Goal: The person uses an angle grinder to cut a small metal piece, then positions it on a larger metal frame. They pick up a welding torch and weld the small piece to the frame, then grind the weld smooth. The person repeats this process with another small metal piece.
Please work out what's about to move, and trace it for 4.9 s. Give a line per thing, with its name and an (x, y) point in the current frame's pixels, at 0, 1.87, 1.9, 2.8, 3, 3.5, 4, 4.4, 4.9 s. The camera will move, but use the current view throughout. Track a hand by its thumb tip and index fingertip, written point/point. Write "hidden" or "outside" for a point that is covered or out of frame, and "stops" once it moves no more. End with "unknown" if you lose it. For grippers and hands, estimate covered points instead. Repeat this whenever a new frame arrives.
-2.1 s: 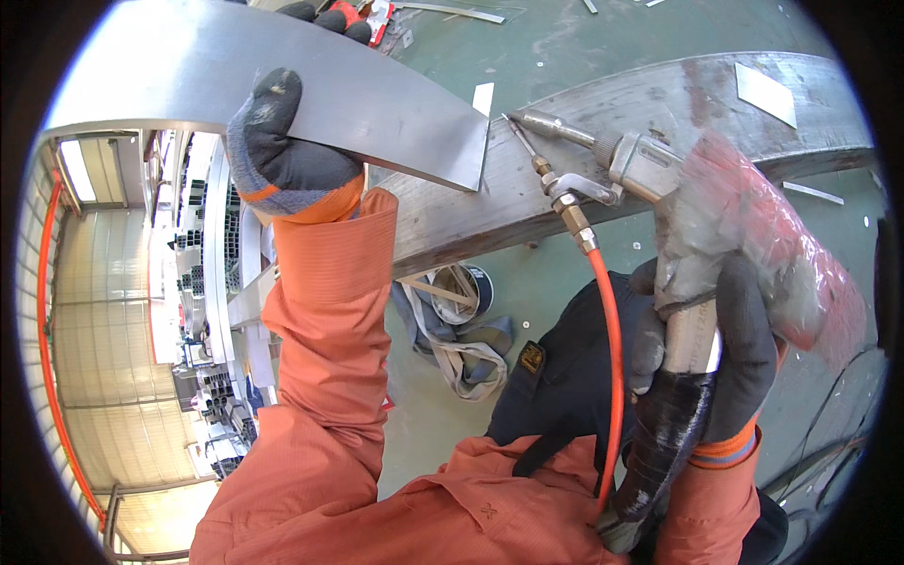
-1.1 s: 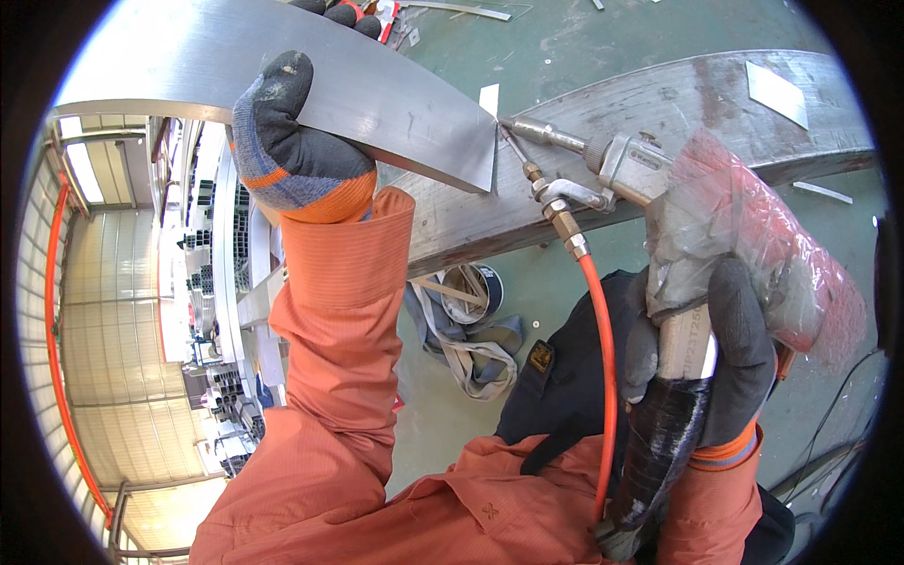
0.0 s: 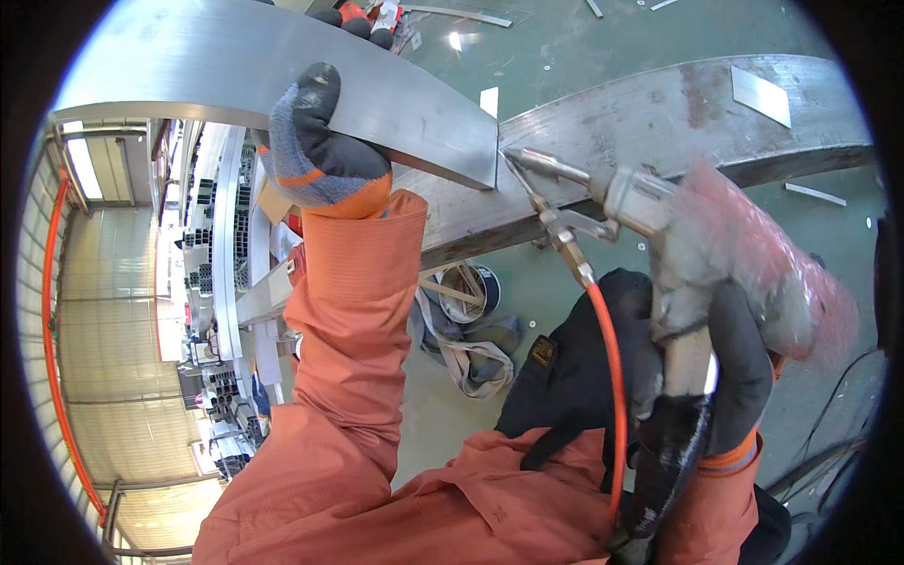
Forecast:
rectangular metal tube with end plate: (282, 68) (465, 213) stops
welding torch: (692, 247) (858, 212) (857, 209) (854, 198) (846, 194) (864, 230) (875, 260) (857, 275) (862, 305)
left hand: (294, 79)/(303, 24) (529, 239)/(510, 153) (529, 239)/(510, 153) (530, 230)/(515, 149) (528, 243)/(508, 158) (535, 232)/(479, 146) stops
right hand: (737, 286)/(680, 261) (839, 197)/(836, 234) (837, 198)/(835, 235) (807, 209)/(811, 247) (804, 221)/(805, 247) (824, 293)/(823, 277) (863, 241)/(837, 261) (804, 339)/(826, 271) (801, 336)/(825, 287)

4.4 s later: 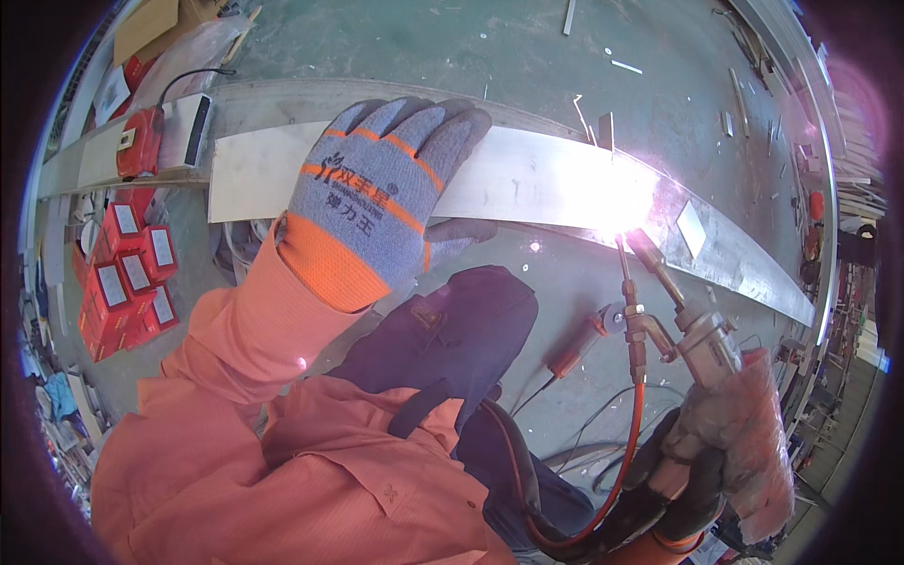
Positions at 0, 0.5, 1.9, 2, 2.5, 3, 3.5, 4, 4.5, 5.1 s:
rectangular metal tube with end plate: (412, 172) (416, 170) (528, 192) (536, 195) (577, 180) (591, 180) stops
welding torch: (720, 384) (716, 398) (723, 463) (717, 464) (702, 524) (718, 541) (718, 535) (718, 463) (684, 406) (636, 387)
left hand: (473, 228)/(481, 116) (471, 225)/(479, 113) (485, 217)/(575, 117) (502, 198)/(592, 121) (521, 215)/(622, 177) (536, 324)/(603, 311) (370, 180)/(388, 81) (409, 214)/(384, 105) (404, 191)/(387, 83) (467, 206)/(485, 101)
right hand: (683, 405)/(692, 366) (679, 402)/(685, 372) (740, 460)/(718, 439) (732, 461)/(711, 442) (711, 517)/(703, 508) (706, 564)/(702, 549) (719, 540)/(718, 514) (705, 455)/(699, 446) (665, 417)/(661, 383) (609, 393)/(602, 372)

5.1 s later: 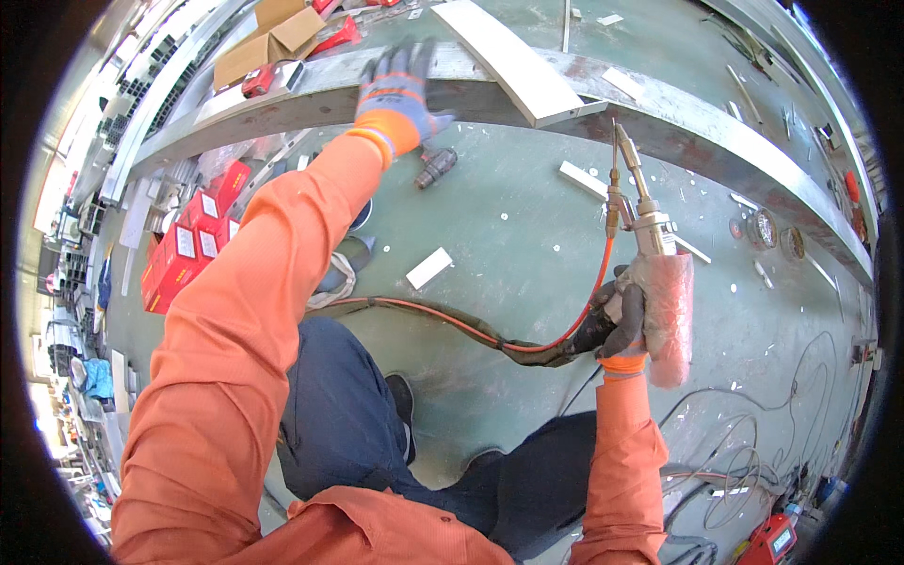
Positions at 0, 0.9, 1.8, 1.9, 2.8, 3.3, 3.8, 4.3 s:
rectangular metal tube with end plate: (501, 54) (513, 63) stops
welding torch: (660, 275) (639, 255) (638, 255) (636, 256) (636, 254) (633, 252) (639, 262) (640, 257)
left hand: (444, 109)/(431, 35) (484, 102)/(495, 37) (493, 107)/(498, 38) (494, 105)/(499, 37) (511, 105)/(502, 36) (496, 103)/(498, 40) stops
right hand: (627, 282)/(617, 271) (603, 261)/(597, 252) (599, 261)/(602, 251) (599, 260)/(604, 251) (597, 262)/(602, 261) (595, 261)/(599, 265) (606, 268)/(602, 260) (604, 265)/(602, 256)

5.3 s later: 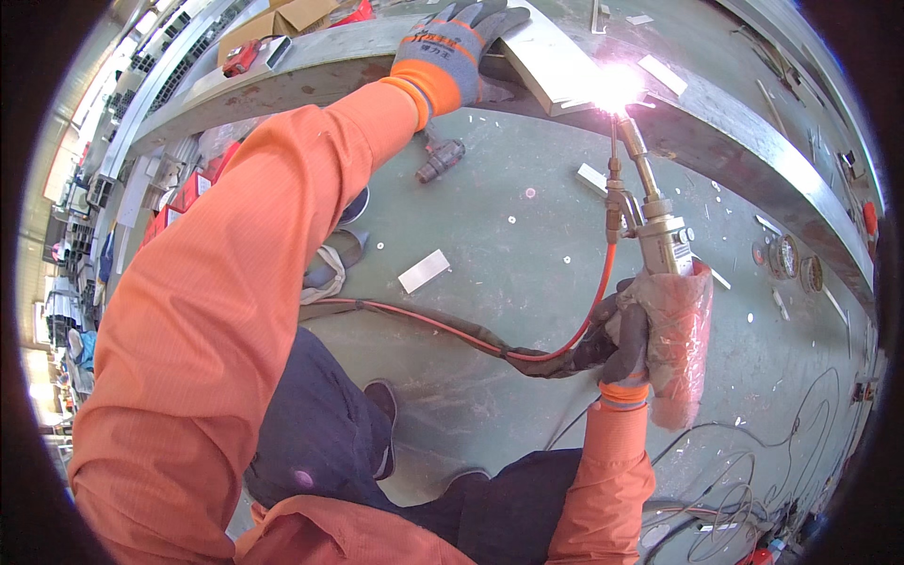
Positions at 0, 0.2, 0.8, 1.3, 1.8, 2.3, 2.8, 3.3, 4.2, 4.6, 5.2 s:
rectangular metal tube with end plate: (537, 48) (537, 47) (534, 38) (531, 36) outside (528, 53) (491, 41) (462, 56) (505, 52) stops
welding torch: (671, 288) (669, 288) (683, 325) (698, 337) (713, 426) (706, 465) (708, 356) (755, 270) (766, 216) stops
left hand: (512, 88)/(520, 8) (515, 85)/(519, 9) (493, 74)/(520, 14) (506, 70)/(531, 20) outside (550, 45)/(565, 32) (499, 57)/(511, 3) (398, 103)/(426, 27) (481, 78)/(475, 37) stops
right hand: (628, 291)/(624, 291) (626, 295)/(621, 290) (653, 338)/(642, 313) (659, 343)/(647, 323) (669, 427)/(673, 389) (660, 468)/(668, 414) (673, 347)/(673, 329) (727, 296)/(711, 266) (763, 251)/(730, 248) (751, 255)/(735, 241) (744, 260)/(742, 237)

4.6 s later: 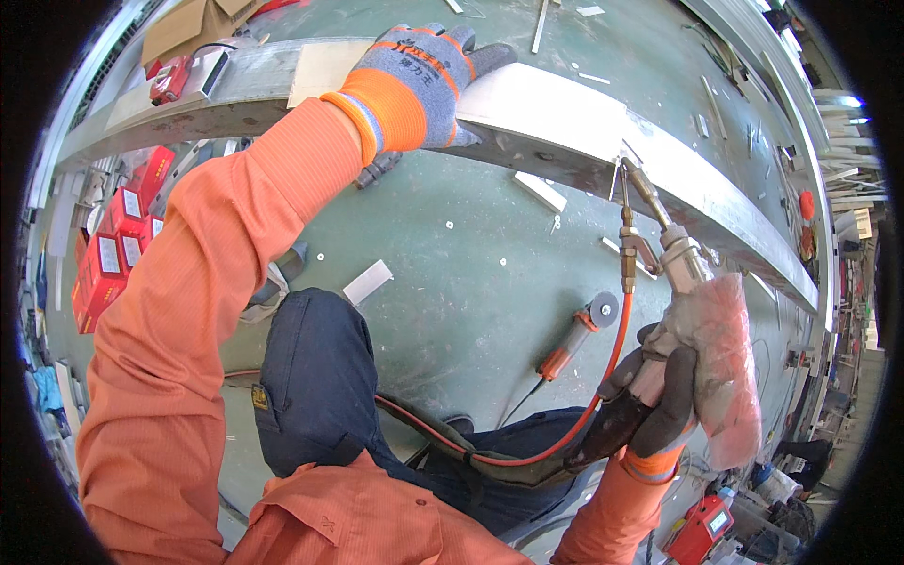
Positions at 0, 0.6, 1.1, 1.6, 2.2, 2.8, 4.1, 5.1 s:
rectangular metal tube with end plate: (473, 93) (474, 92) (473, 94) (473, 93) (472, 95) (407, 177) (406, 181) (429, 178)
welding torch: (698, 308) (696, 300) (689, 301) (676, 317) (744, 493) (701, 476) (691, 447) (701, 378)
left hand: (447, 126)/(440, 70) (444, 122)/(442, 68) (442, 122)/(436, 74) (443, 121)/(431, 81) (455, 121)/(444, 70) (518, 189)/(465, 114) (534, 199)/(481, 115) (498, 165)/(469, 175)
right hand: (681, 350)/(671, 319) (675, 354)/(677, 316) (679, 347)/(671, 323) (673, 358)/(671, 326) (692, 407)/(705, 358) (605, 332)/(621, 306) (611, 304)/(638, 264) (615, 346)/(634, 325)

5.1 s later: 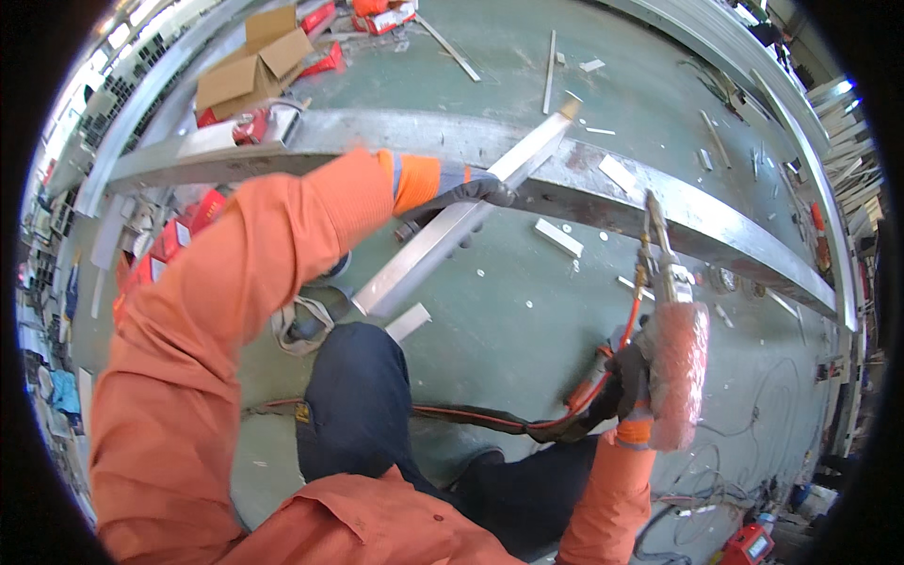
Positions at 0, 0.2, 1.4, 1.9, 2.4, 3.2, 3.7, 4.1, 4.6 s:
rectangular metal tube with end plate: (466, 212) (459, 206) (442, 146) (475, 138) (465, 139) (456, 141) (456, 141) (456, 141) (461, 158)
welding torch: (675, 325) (679, 353) (688, 139) (710, 156) stops
orange angle grinder: (593, 379) (593, 379) (593, 379) (593, 379) (604, 366) (691, 384) (681, 419) (651, 409) (645, 412)
left hand: (513, 203)/(494, 216) (466, 198)/(481, 209) (486, 178)/(473, 117) (504, 173)/(490, 117) (499, 170)/(490, 108) (585, 422)/(601, 367) (581, 457)/(601, 404) (554, 450)/(591, 397) (419, 197)/(427, 125)
right hand: (626, 357)/(642, 337) (640, 357)/(652, 350) (690, 153)/(684, 159) (684, 205)/(708, 200) (606, 389)/(622, 392) (667, 386)/(677, 376) (693, 421)/(688, 378) (667, 398)/(655, 374) (644, 398)/(644, 374)

